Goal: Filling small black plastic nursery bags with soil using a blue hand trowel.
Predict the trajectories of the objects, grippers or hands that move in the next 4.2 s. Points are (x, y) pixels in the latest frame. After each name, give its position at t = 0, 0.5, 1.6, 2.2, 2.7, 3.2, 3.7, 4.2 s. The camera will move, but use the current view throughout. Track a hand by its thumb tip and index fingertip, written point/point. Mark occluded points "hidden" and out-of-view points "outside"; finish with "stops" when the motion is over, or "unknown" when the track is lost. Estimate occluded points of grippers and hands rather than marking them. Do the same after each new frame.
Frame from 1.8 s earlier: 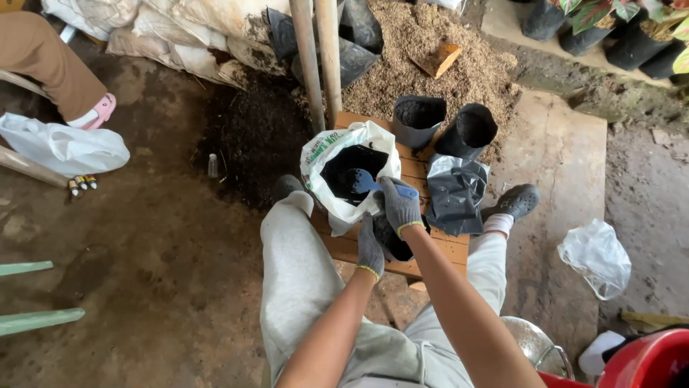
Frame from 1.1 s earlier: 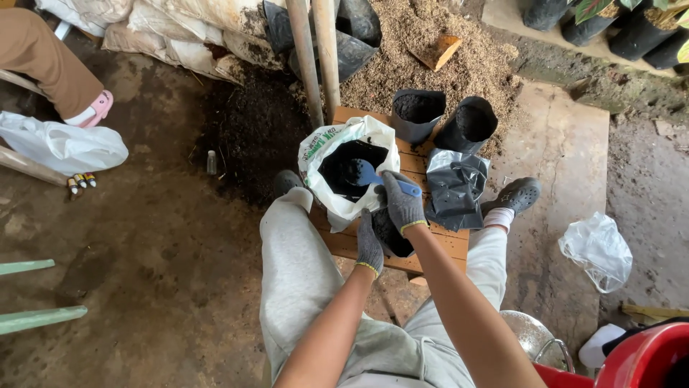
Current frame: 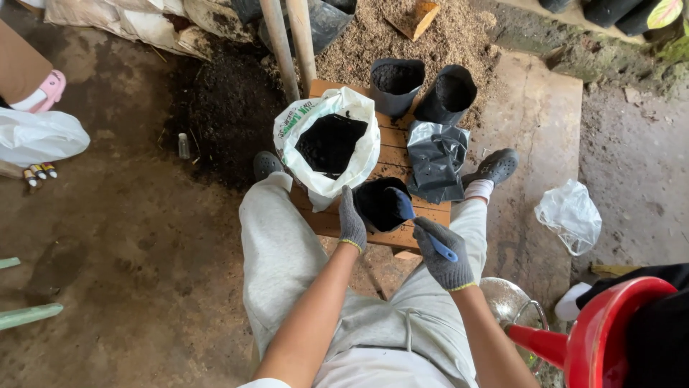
blue hand trowel: (420, 224) (424, 220) (401, 210) (367, 158) (360, 141) (354, 147) (404, 165) (418, 220)
left hand: (343, 181)/(344, 183) (332, 192)/(340, 186) (339, 182)/(343, 182) (351, 209)/(350, 193) (338, 208)/(346, 192) (331, 200)/(343, 193) (338, 186)/(342, 187) (325, 203)/(338, 190)
right hand: (411, 228)/(412, 217) (418, 223)/(416, 213) (406, 204)/(401, 203) (364, 155)/(362, 153) (347, 134)/(351, 135) (348, 140)/(348, 138) (416, 160)/(412, 157) (410, 225)/(409, 216)

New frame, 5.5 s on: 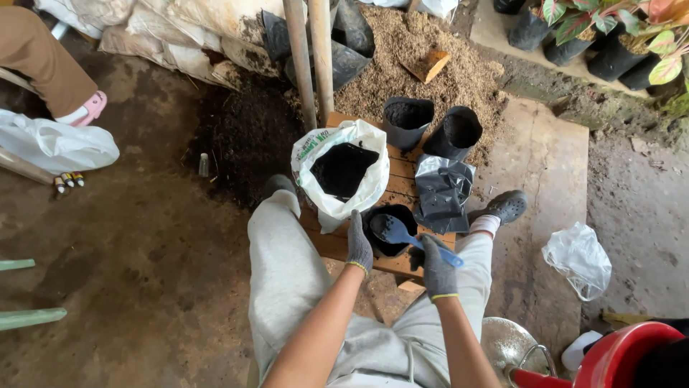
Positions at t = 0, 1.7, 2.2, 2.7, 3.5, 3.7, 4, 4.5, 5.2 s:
blue hand trowel: (415, 240) (410, 244) (423, 243) (433, 250) (426, 241) (431, 246) (417, 244) (430, 228) (347, 172)
left hand: (347, 214)/(353, 212) (344, 210)/(351, 209) (352, 244)/(355, 222) (357, 244)/(361, 222) (355, 233)/(357, 219) (345, 219)/(355, 214) (345, 219)/(354, 215) (347, 214)/(354, 211) (350, 223)/(363, 215)
right hand: (423, 238)/(416, 238) (413, 239)/(407, 240) (416, 236)/(412, 233) (422, 244)/(417, 241) (422, 235)/(416, 233) (421, 238)/(416, 236) (416, 236)/(413, 237) (430, 222)/(425, 219) (341, 168)/(341, 167)

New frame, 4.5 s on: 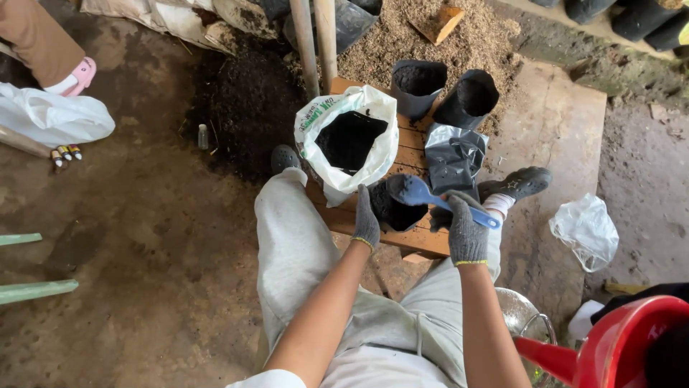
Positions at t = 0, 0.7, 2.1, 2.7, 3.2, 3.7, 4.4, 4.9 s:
blue hand trowel: (441, 203) (354, 143) (434, 221) (443, 220) (427, 214) (425, 215) (437, 216) (426, 214)
left hand: (353, 187)/(360, 184) (355, 197)/(369, 188) (356, 211)/(358, 193) (359, 184)/(360, 180) (364, 180)/(364, 181) stops
right hand: (441, 197)/(436, 193) (347, 138)/(347, 138) (432, 216)/(431, 213) (437, 214)/(434, 208) (430, 208)/(424, 207) (429, 207)/(424, 205) (434, 210)/(429, 208) (424, 208)/(420, 205)

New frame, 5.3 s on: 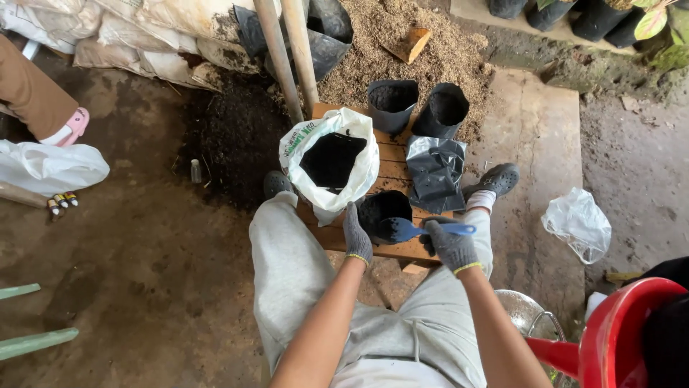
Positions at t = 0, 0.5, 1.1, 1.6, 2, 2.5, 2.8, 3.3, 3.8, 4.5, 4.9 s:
blue hand trowel: (424, 230) (428, 225) (353, 168) (344, 166) (368, 161) (425, 199) (409, 230) (415, 230) (411, 233) (426, 223) (372, 154)
right hand: (419, 224)/(419, 223) (419, 216)/(413, 214) (346, 165)/(345, 158) (330, 159)/(331, 161) (355, 154)/(355, 154) (424, 192)/(422, 188) (402, 226)/(400, 220) (409, 227)/(406, 218) (406, 224)/(401, 223) (412, 218)/(410, 215) (363, 151)/(360, 147)

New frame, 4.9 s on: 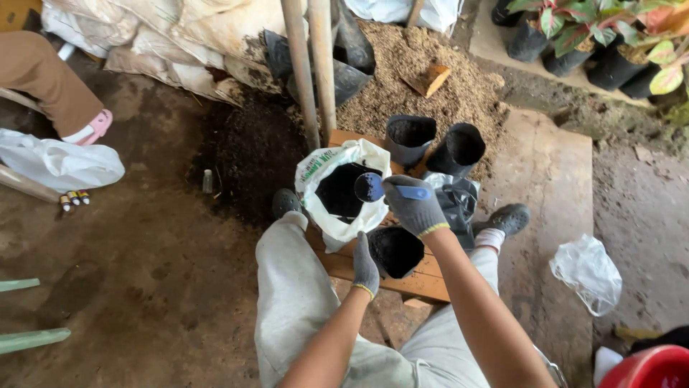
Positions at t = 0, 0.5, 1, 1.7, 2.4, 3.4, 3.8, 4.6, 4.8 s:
blue hand trowel: (392, 190) (380, 177) stops
open black nursery bag with soil: (395, 251) (399, 254) (397, 248) (410, 243) (390, 96) (363, 124) (363, 125) (366, 118) (373, 112)
left hand: (361, 229)/(363, 232) (372, 220)/(368, 219) (385, 228)/(375, 236) (383, 231)/(375, 249) (358, 72)/(351, 90) (350, 114)/(345, 128) (355, 110)/(346, 124) (359, 108)/(344, 117) (377, 108)/(359, 114)
right hand: (385, 187)/(382, 183) (368, 175)/(373, 178) (417, 243)/(424, 239) (444, 235)/(450, 253) (417, 66)/(420, 84) (376, 100)/(379, 107) (379, 107)/(381, 112) (381, 104)/(385, 97) (393, 111)/(395, 103)

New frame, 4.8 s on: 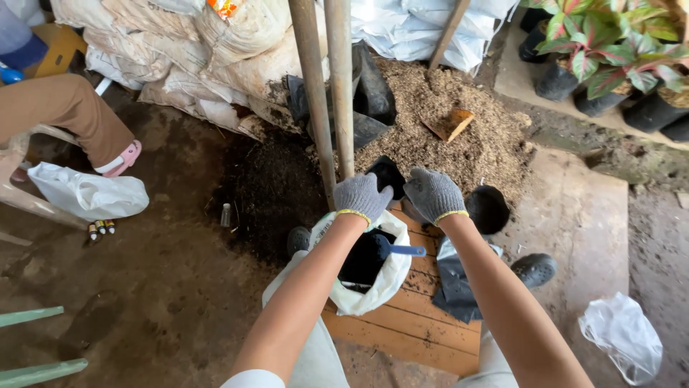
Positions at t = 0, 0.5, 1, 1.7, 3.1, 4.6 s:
flat empty black nursery bag: (455, 278) (455, 278) (461, 273) (462, 268) (448, 327) (419, 320)
left hand: (390, 188)/(372, 190) (473, 258)/(458, 251) (462, 288)/(449, 281) (458, 279)/(449, 275) (444, 356)/(430, 337) (390, 324)/(394, 315)
right hand: (407, 187)/(409, 176) (481, 258)/(491, 245) (486, 302)/(494, 295) (476, 303)/(481, 299) (455, 347)/(457, 351) (458, 350)/(458, 342)

